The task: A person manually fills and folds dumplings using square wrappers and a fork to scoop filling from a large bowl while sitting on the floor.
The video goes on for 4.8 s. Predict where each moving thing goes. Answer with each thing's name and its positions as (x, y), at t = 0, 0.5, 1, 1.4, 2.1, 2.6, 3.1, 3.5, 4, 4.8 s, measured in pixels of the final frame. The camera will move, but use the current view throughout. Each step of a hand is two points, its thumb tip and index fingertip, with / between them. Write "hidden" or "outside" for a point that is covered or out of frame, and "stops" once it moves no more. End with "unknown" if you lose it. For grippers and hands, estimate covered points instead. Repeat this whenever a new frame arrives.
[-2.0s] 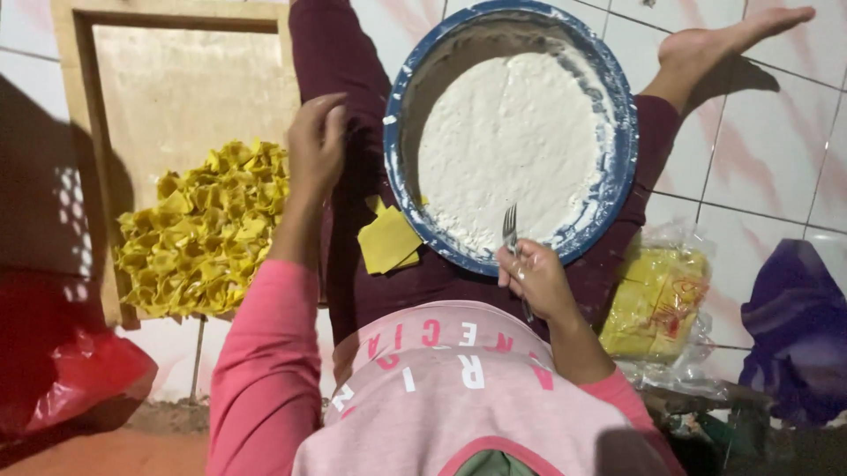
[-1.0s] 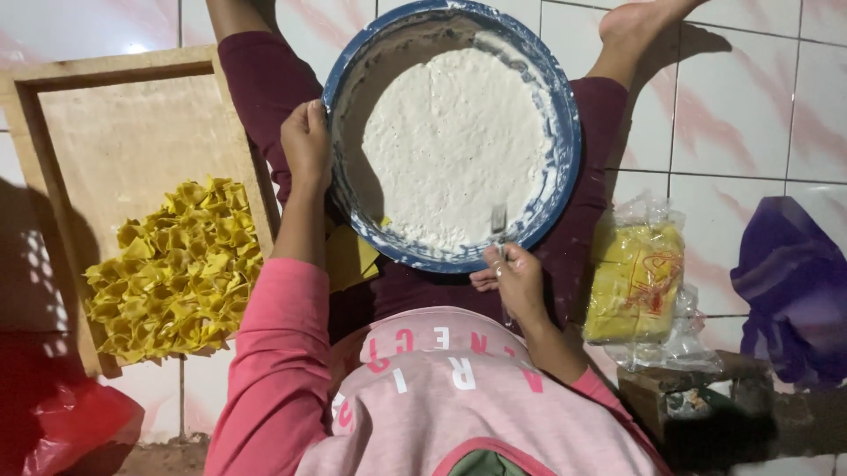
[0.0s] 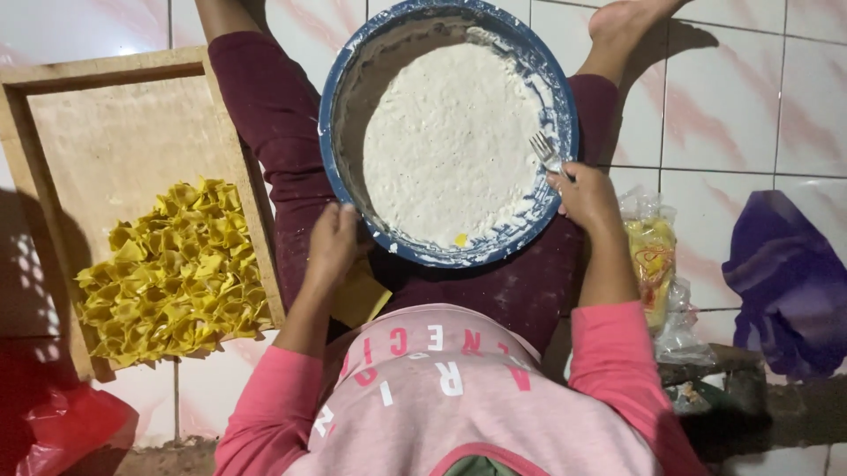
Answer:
blue bowl of white filling: (449, 131) (450, 136) (431, 133) stops
metal fork: (552, 160) (541, 191) (547, 140) (537, 187) (485, 237) (435, 241) (434, 241) (398, 223) (377, 212) (357, 172)
left hand: (350, 205)/(355, 213) (317, 143)/(325, 156) (349, 216)/(354, 231) (343, 235)/(339, 223) (360, 325)/(361, 317) (355, 328)/(360, 314) (357, 333)/(365, 316) (361, 329)/(365, 312) (366, 322)/(363, 311) (368, 321)/(366, 311)
right hand: (550, 183)/(554, 182) (539, 208)/(544, 201) (548, 148)/(550, 137) (562, 191)/(550, 187) (494, 240)/(481, 240) (440, 242)/(430, 238) (443, 242)/(433, 239) (405, 222)/(395, 218) (388, 216)/(379, 211) (364, 180)/(356, 173)

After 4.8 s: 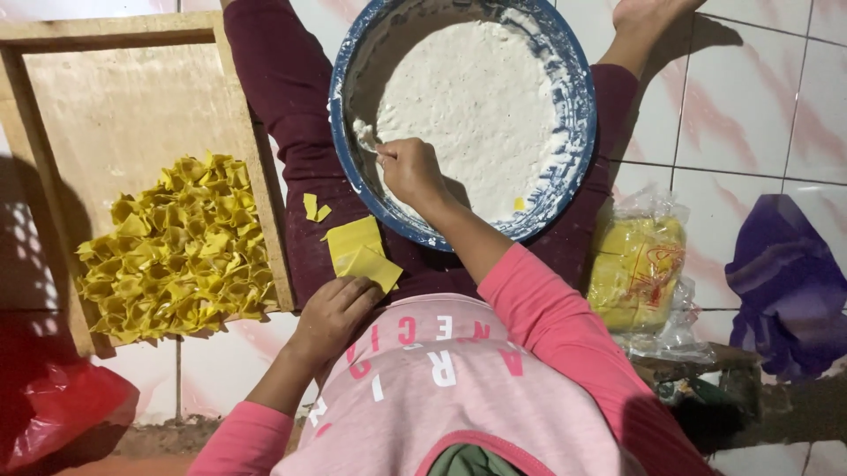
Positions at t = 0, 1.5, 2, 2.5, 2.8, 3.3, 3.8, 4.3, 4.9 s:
metal fork: (376, 149) (475, 198) (412, 238) (378, 240) (369, 239) (376, 238) (396, 234) (433, 218) (407, 237)
yellow dumpling wrapper: hidden hidden hidden hidden hidden hidden (372, 261) (411, 243) (365, 262)
thin bunch of yellow square wrappers: (373, 270) (369, 256) (359, 248) (358, 251) (360, 254) (365, 248) (366, 259) (328, 265) (348, 284)
left hand: (383, 301)/(381, 291) (365, 275)/(366, 276) (359, 259)/(359, 262) (345, 262)/(349, 265) (348, 259)/(353, 261) (364, 267)/(365, 263) (354, 261)/(353, 258) (299, 273)/(300, 268) (339, 256)/(344, 243)
right hand: (383, 158)/(375, 150) (486, 206)/(481, 209) (401, 253)/(410, 256) (362, 259)/(380, 265) (362, 274)/(373, 269) (361, 273)/(372, 269) (379, 245)/(384, 245) (415, 226)/(421, 218) (427, 246)/(405, 228)

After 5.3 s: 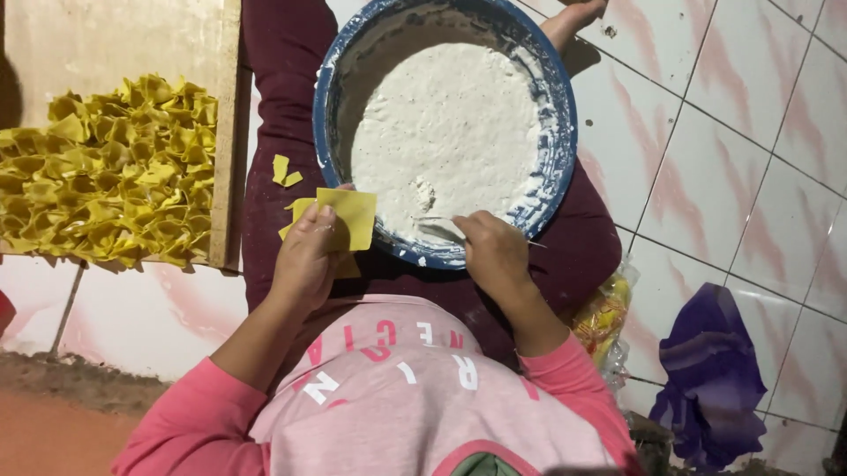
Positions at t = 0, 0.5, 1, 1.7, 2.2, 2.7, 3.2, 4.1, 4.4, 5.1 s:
metal fork: (458, 233) (458, 241) (459, 239) (457, 237) (443, 229) (448, 224) (410, 210) (432, 239) (434, 231) (442, 229)
yellow dumpling wrapper: (347, 218) (345, 217) (346, 216) (347, 217) (348, 216) (349, 205) (382, 205) (403, 214) (404, 227) (403, 228)
left hand: (330, 202)/(340, 210) (331, 209)/(341, 201) (331, 212)/(341, 201) (333, 211)/(344, 202) (332, 210)/(341, 204) (332, 202)/(338, 190) (354, 191)/(371, 185) (375, 199)/(387, 197) (396, 212)/(408, 219) (397, 224)/(414, 211)
right hand: (472, 233)/(455, 223) (477, 238)/(455, 235) (476, 239)/(458, 232) (462, 241)/(451, 238) (458, 237)/(448, 234) (464, 234)/(452, 225) (427, 228)/(421, 219) (414, 233)/(414, 218) (411, 233)/(416, 216) (416, 231)/(420, 221)

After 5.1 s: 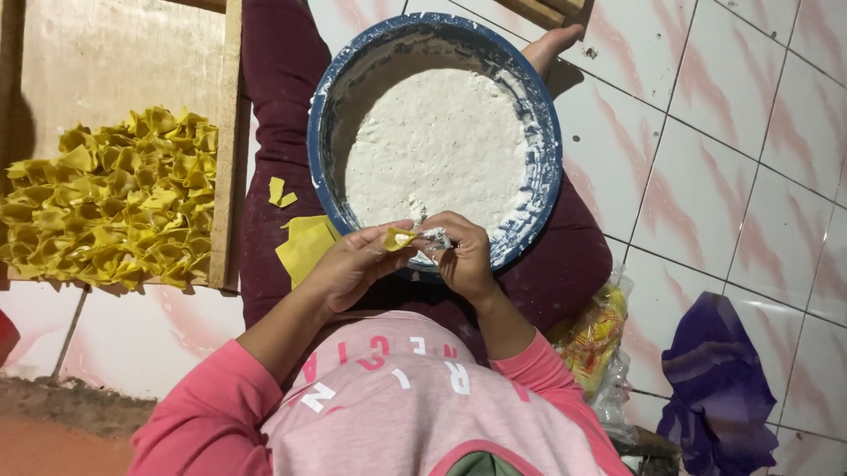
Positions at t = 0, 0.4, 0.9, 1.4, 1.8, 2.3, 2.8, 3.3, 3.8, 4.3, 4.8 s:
metal fork: (435, 239) (423, 254) (430, 246) (442, 225) (430, 228) (420, 230) (440, 226) (444, 227) (440, 218) (436, 222) (437, 228)
yellow dumpling wrapper: (398, 239) (402, 246) (397, 242) (414, 245) (410, 235) (407, 239) (281, 159) (191, 89) (196, 87) stops
thin bunch of yellow square wrappers: (302, 251) (302, 251) (302, 251) (302, 251) (302, 251) (302, 251) (302, 251) (302, 251) (302, 251) (302, 251) (314, 235)
left hand: (392, 235)/(408, 223) (402, 247)/(405, 235) (399, 241)/(401, 234) (402, 247)/(404, 233) (405, 245)/(409, 226) (406, 252)/(408, 231) (285, 170)/(279, 160) (196, 94)/(185, 98) (199, 99)/(185, 86) (319, 238)/(314, 233) (329, 245)/(333, 242)
right hand: (410, 241)/(414, 232) (408, 251)/(408, 242) (418, 244)/(414, 231) (427, 237)/(429, 246) (404, 247)/(417, 236) (405, 241)/(414, 242) (428, 232)/(429, 231) (431, 231)/(431, 228) (436, 233)/(439, 208) (439, 235)/(434, 213) (433, 244)/(428, 224)

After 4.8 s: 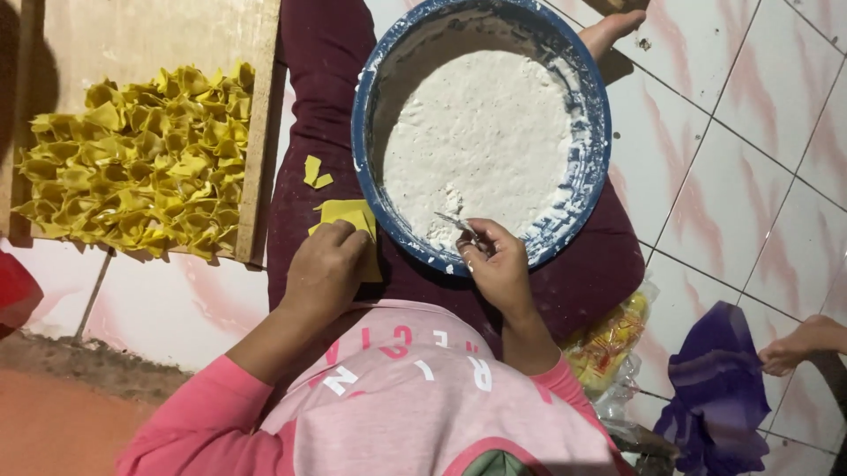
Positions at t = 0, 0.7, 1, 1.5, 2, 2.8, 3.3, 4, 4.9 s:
metal fork: (468, 233) (409, 236) (411, 238) (417, 231) (420, 241) (428, 237) (427, 245) (428, 241) (426, 233)
thin bunch of yellow square wrappers: (352, 238) (387, 244) (389, 247) (396, 244) (399, 225) (406, 233) (405, 229) (404, 230) (398, 236)
left hand: (361, 243)/(365, 240) (379, 246)/(382, 241) (381, 247)/(383, 240) (391, 250)/(389, 236) (395, 251)/(401, 238) (397, 258)/(407, 244) (397, 254)/(406, 245) (396, 249)/(398, 245) (392, 244)/(393, 241)
right hand: (463, 248)/(459, 228) (393, 251)/(392, 248) (394, 248)/(395, 250) (395, 247)/(395, 247) (396, 249)/(399, 253) (405, 253)/(403, 252) (405, 259)/(405, 255) (404, 254)/(404, 250) (400, 246)/(402, 247)

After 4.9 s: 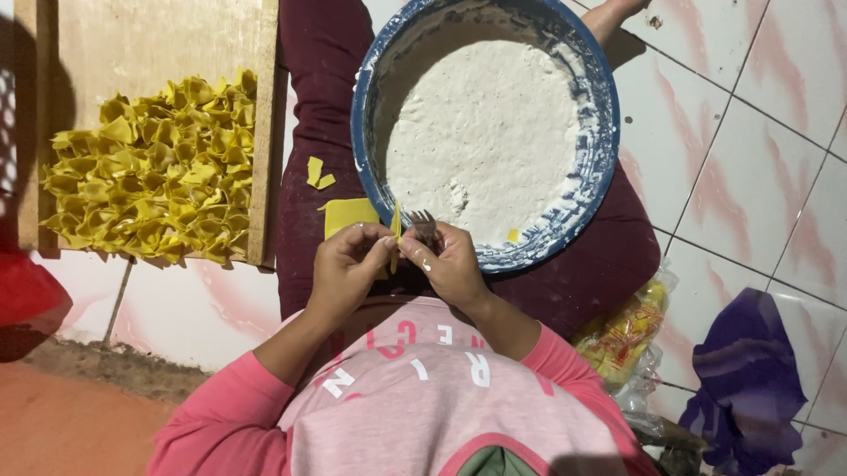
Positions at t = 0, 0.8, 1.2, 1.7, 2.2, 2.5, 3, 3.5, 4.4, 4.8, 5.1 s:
metal fork: (426, 230) (424, 231) (423, 230) (430, 226) (431, 226) (431, 225) (434, 221) (437, 219) (444, 216) (454, 209) (449, 226)
thin bunch of yellow square wrappers: (394, 235) (390, 227) (392, 225) (393, 228) (398, 237) (397, 236) (401, 239) (402, 241) (407, 236) (417, 228) (419, 238)
left hand: (393, 242)/(394, 239) (392, 240)/(391, 234) (397, 239)/(395, 234) (396, 239)/(395, 236) (395, 237)/(397, 238) (393, 241)/(395, 239) (397, 236)/(394, 234) (391, 241)/(385, 243) (398, 229)/(396, 234) (405, 232)/(403, 232) (414, 241)/(406, 239)
right hand: (400, 244)/(402, 245) (397, 245)/(405, 239) (394, 248)/(400, 240) (391, 246)/(402, 228) (412, 231)/(409, 233) (405, 230)/(406, 230) (409, 231)/(408, 227) (416, 228)/(417, 226) (416, 225)/(422, 218) (420, 230)/(432, 212) (419, 238)/(424, 230)

